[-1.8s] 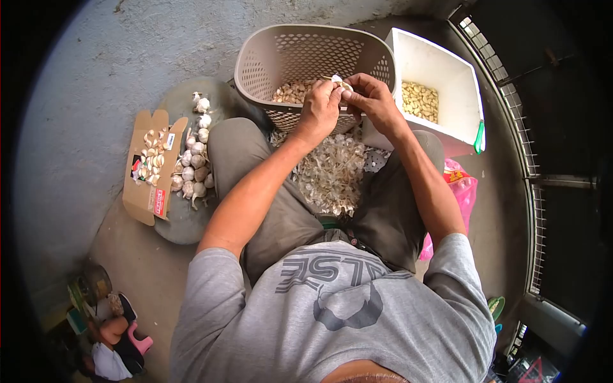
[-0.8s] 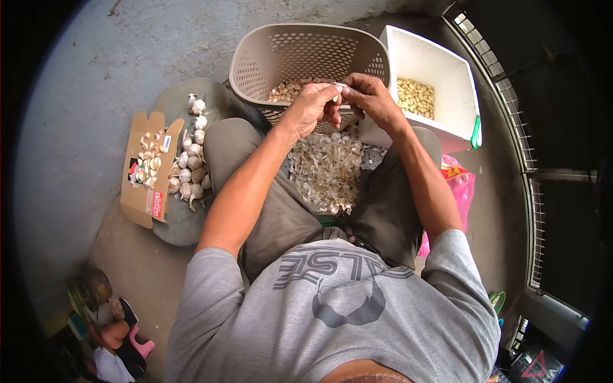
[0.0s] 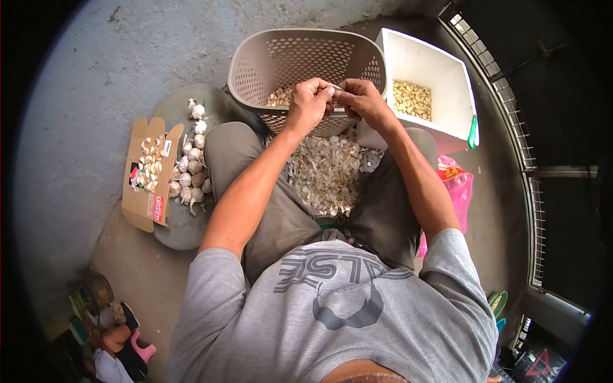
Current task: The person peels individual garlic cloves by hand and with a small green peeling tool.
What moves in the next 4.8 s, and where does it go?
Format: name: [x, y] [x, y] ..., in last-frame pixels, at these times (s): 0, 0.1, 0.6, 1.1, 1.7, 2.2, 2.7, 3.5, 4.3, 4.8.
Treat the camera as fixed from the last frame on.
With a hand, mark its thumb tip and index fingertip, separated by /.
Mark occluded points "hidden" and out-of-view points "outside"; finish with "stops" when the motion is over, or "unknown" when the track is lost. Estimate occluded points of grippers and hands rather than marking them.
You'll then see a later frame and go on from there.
left hand: [333, 90]/[334, 89] [329, 90]/[330, 91] [335, 93]/[336, 95] [330, 89]/[331, 96] [338, 100]/[339, 106] [335, 115]/[343, 109] [339, 105]/[333, 110] [320, 84]/[324, 85] [410, 129]/[404, 63] [454, 182]/[449, 135]
right hand: [335, 91]/[337, 97] [337, 87]/[336, 90] [338, 100]/[338, 88] [330, 100]/[335, 102] [342, 87]/[343, 89] [332, 98]/[337, 98] [339, 88]/[335, 97] [343, 90]/[341, 92] [395, 62]/[348, 58] [444, 147]/[441, 128]

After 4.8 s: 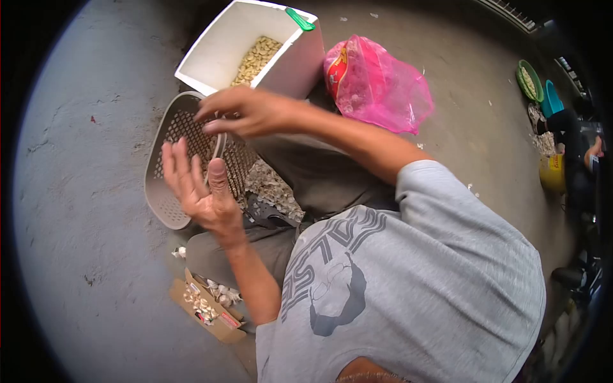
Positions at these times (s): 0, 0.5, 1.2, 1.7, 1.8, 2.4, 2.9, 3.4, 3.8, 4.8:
whole white garlic bulb: hidden hidden hidden hidden hidden [424, 138] [231, 155] [212, 181] [206, 180] [200, 188]
pink mesh garlic bag: [376, 86] [374, 87] [375, 88] [367, 81] [367, 81] [344, 82] stops
left hand: [217, 157]/[183, 141] [217, 190]/[217, 186] [226, 194]/[226, 191] [246, 188]/[245, 185] [247, 186]/[246, 182] [250, 180]/[247, 174] [234, 182]/[228, 169] [199, 184]/[211, 180] [192, 182]/[209, 175] [183, 190]/[199, 183]
right hand: [209, 132]/[200, 121] [409, 101]/[406, 99] [380, 77]/[379, 73] [356, 58]/[357, 55] [354, 60]/[354, 58] [431, 122]/[425, 124] [230, 144]/[224, 147] [208, 184]/[205, 179] [204, 190]/[205, 179] [197, 191]/[198, 182]

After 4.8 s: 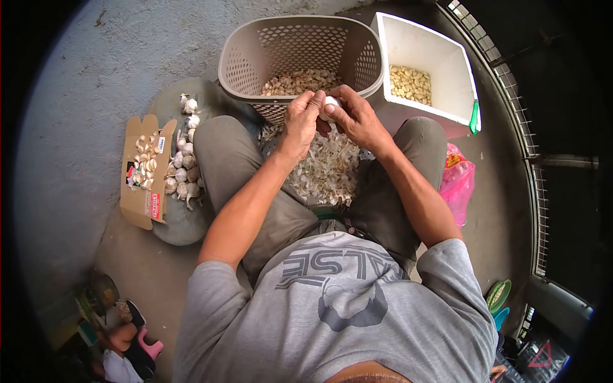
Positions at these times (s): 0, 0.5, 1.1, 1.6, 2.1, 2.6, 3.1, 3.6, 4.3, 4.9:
whole white garlic bulb: [329, 107] [331, 106] [328, 111] [324, 109] [327, 108] [318, 120] [328, 110] [333, 104] [334, 103] [322, 109]
left hand: [320, 89]/[331, 103] [321, 94]/[332, 105] [319, 94]/[333, 108] [314, 91]/[324, 108] [317, 95]/[332, 110] [315, 108]/[323, 121] [315, 100]/[326, 103] [327, 101]/[331, 109] [334, 104]/[335, 105] [312, 101]/[323, 105]
right hand: [326, 107]/[328, 101] [327, 106]/[333, 99] [326, 103]/[331, 103] [325, 105]/[329, 105] [325, 104]/[333, 103] [317, 119]/[328, 114] [333, 97]/[328, 103] [339, 91]/[332, 102] [340, 93]/[332, 98] [318, 107]/[333, 106]

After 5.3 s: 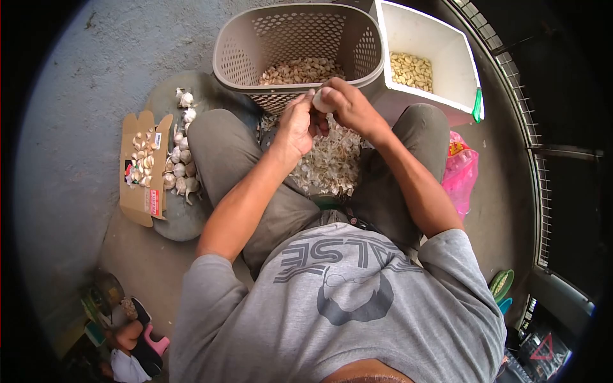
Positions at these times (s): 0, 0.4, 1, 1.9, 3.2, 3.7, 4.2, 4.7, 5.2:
whole white garlic bulb: [324, 100] [325, 94] [325, 98] [320, 105] [318, 105] [336, 94] [348, 90] [330, 89] [322, 94]
left hand: [313, 93]/[325, 96] [312, 83]/[325, 90] [313, 83]/[328, 95] [309, 82]/[319, 104] [306, 85]/[320, 89] [320, 90]/[328, 90] [344, 97]/[342, 76] [336, 94]/[335, 83] [317, 84]/[328, 90]
right hand: [326, 91]/[324, 94] [320, 92]/[324, 85] [320, 100]/[327, 88] [314, 101]/[321, 100] [315, 105]/[323, 94] [347, 86]/[336, 79] [358, 68]/[337, 78] [335, 81]/[329, 88] [317, 91]/[326, 83]

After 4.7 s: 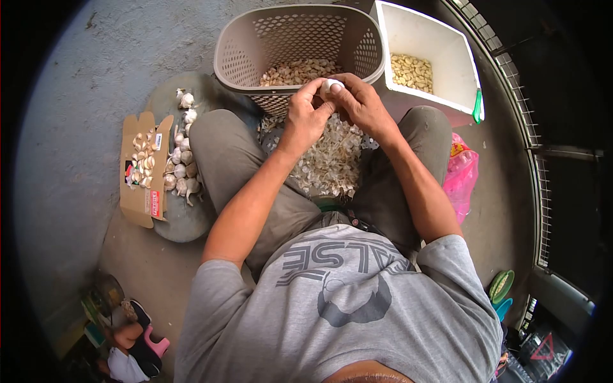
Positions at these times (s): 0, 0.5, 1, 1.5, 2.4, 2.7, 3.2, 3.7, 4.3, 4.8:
whole white garlic bulb: [331, 90] [323, 95] [333, 91] [349, 75] hidden hidden hidden hidden hidden [422, 37]
left hand: [338, 95]/[337, 84] [318, 85]/[330, 91] [310, 79]/[329, 102] [344, 106]/[342, 105] [470, 318]/[489, 308] [460, 332]/[479, 317] [465, 325]/[472, 323] [471, 326]/[499, 292] [461, 329]/[494, 292] [429, 247]/[451, 218]
right hand: [336, 82]/[331, 89] [319, 92]/[328, 85] [339, 77]/[329, 99] [335, 79]/[341, 67] unknown

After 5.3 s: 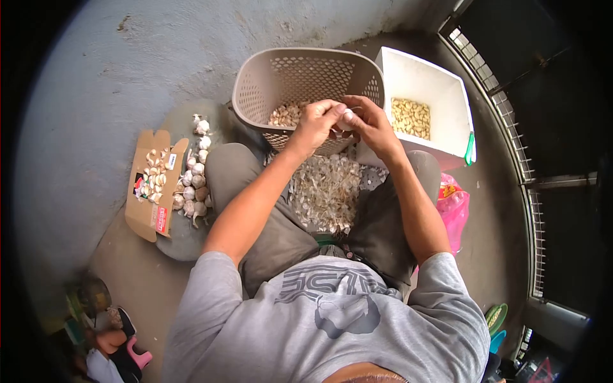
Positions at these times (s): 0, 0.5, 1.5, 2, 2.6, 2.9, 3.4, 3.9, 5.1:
whole white garlic bulb: [346, 119] [341, 112] [341, 113] [336, 114] [338, 116] [332, 113] [330, 115] [332, 115] [340, 120]
left hand: [342, 104]/[348, 112] [330, 98]/[342, 111] [329, 94]/[345, 111] [326, 95]/[339, 108] [330, 98]/[339, 111] [321, 94]/[338, 110] [321, 95]/[334, 113] [323, 94]/[339, 114] [335, 99]/[344, 116]
right hand: [344, 114]/[344, 101] [342, 112]/[343, 110] [352, 95]/[333, 105] [347, 106]/[340, 105] [346, 110]/[347, 109] [346, 103]/[349, 104] [345, 128]/[345, 125] [340, 120]/[345, 115] [348, 117]/[346, 105]

